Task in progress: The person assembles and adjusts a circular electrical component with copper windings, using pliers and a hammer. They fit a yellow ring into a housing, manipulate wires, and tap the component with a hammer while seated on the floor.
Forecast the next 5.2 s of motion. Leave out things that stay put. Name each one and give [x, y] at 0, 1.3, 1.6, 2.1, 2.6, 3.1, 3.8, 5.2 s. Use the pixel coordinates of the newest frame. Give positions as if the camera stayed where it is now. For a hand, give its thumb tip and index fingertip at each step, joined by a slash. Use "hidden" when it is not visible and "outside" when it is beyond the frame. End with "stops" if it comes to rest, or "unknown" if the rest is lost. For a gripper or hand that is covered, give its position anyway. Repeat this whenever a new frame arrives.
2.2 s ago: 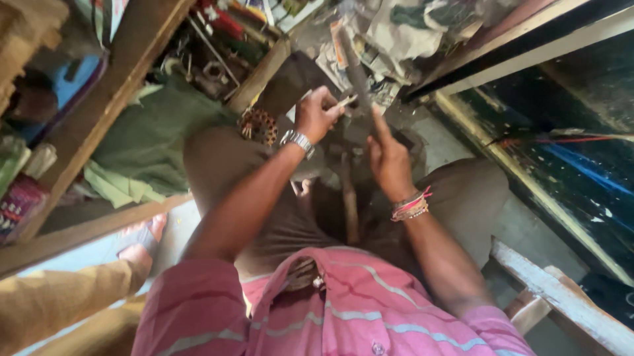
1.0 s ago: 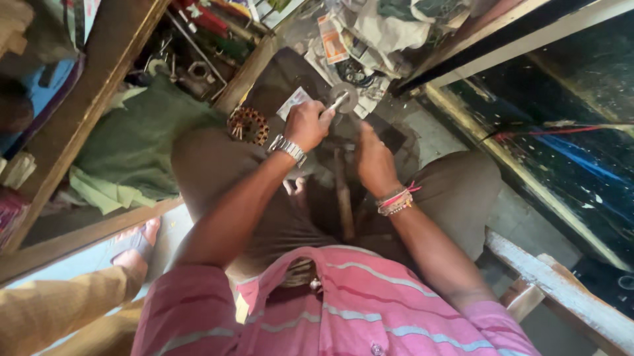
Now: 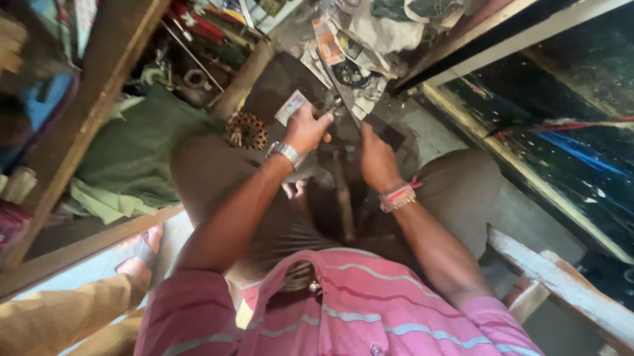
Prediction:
long flat metal file: [340, 89] [344, 86] [349, 96] [338, 93] [349, 89] [364, 100] [336, 94] [337, 97]
left hand: [332, 114]/[325, 121] [332, 113]/[326, 126] [330, 111]/[326, 127] [330, 109]/[329, 127] [329, 112]/[328, 130] [330, 115]/[327, 125] [333, 112]/[325, 124] [326, 119]/[319, 109]

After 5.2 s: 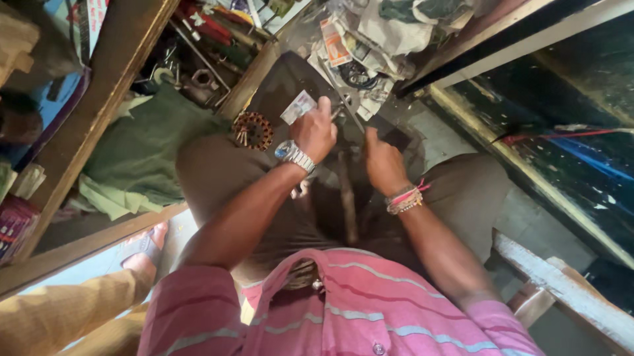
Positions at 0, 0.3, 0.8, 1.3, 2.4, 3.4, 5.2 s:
long flat metal file: [344, 99] [344, 100] [358, 76] [343, 96] [272, 60] hidden hidden
short steel shaft: [336, 112] [338, 109] [340, 107] [339, 109] hidden [362, 111] [355, 112]
left hand: [332, 121]/[326, 110] [328, 119]/[328, 111] [328, 115]/[327, 112] [327, 118]/[329, 110] [340, 122]/[338, 113] [359, 120]/[354, 106] unknown
right hand: [368, 146]/[372, 127] [371, 146]/[373, 127] [369, 139]/[374, 122] [368, 142]/[370, 127] [318, 109]/[319, 73] [374, 123]/[373, 104] [368, 120]/[374, 103]

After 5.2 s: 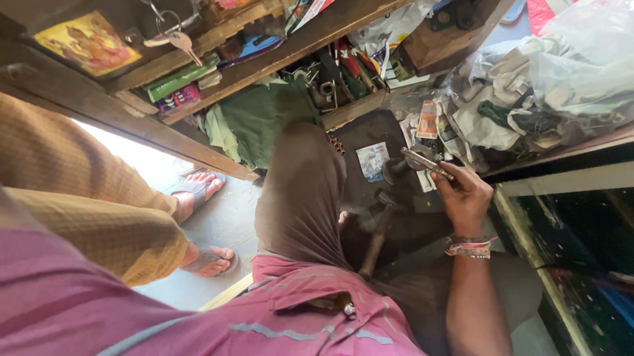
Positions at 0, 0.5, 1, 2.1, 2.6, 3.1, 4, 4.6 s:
short steel shaft: [426, 163] [429, 159] [453, 159] [447, 159] [453, 150] [458, 140] [440, 152] [440, 152]
copper-wound stator with lead wires: hidden hidden hidden [433, 138] [451, 160] [448, 161] [453, 135] [452, 140]
right hand: [434, 174]/[445, 163] [438, 168]/[448, 158] [460, 173]/[471, 163] [452, 170]/[456, 164] [454, 166]/[450, 155] [451, 170]/[437, 162] [442, 164]/[427, 159] [443, 163]/[433, 161]

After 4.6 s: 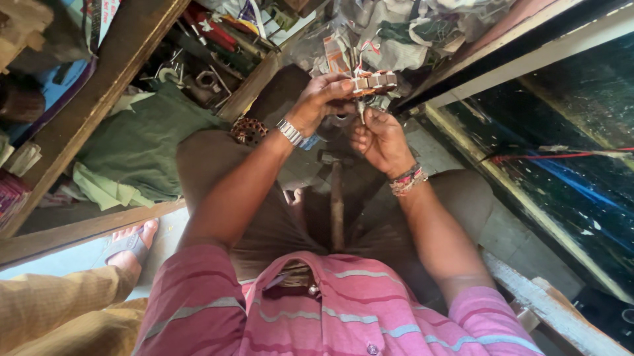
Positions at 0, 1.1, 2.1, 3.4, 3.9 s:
short steel shaft: [360, 102] [368, 76] [357, 94] [367, 95] [394, 82]
copper-wound stator with lead wires: [367, 84] [368, 100] [365, 86] [369, 99] [412, 93]
left hand: [345, 84]/[355, 84] [357, 120]/[361, 88] [343, 85]/[353, 85] [355, 94]/[369, 93] [302, 73]/[294, 55]
right hand: [367, 112]/[357, 114] [369, 119]/[361, 111] [356, 127]/[409, 71] [334, 133]/[402, 78] [412, 102]/[443, 65]

